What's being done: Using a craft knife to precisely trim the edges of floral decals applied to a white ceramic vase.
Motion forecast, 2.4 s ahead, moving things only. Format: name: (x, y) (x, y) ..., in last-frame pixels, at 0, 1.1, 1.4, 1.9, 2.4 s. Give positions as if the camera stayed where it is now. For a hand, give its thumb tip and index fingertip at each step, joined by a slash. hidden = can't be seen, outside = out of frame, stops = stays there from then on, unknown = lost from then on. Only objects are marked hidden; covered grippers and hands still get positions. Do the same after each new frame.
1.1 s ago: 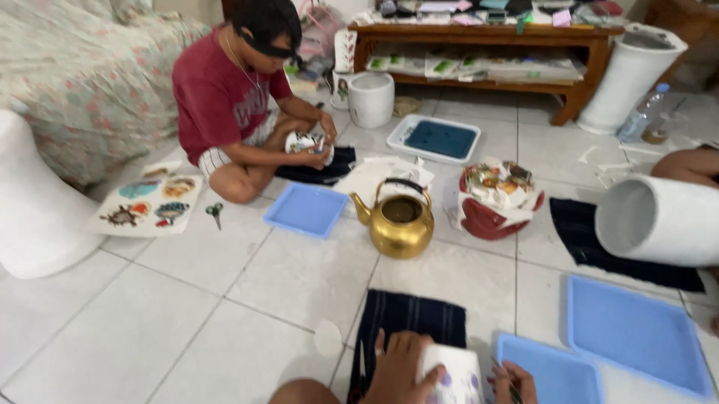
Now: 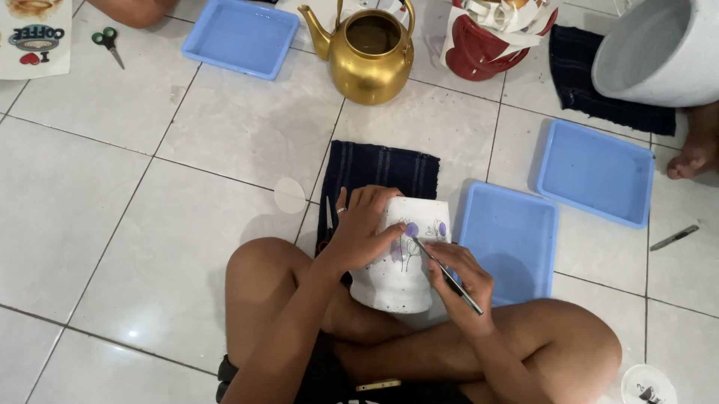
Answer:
left hand: (403, 227)/(402, 199) (408, 242)/(399, 199) stops

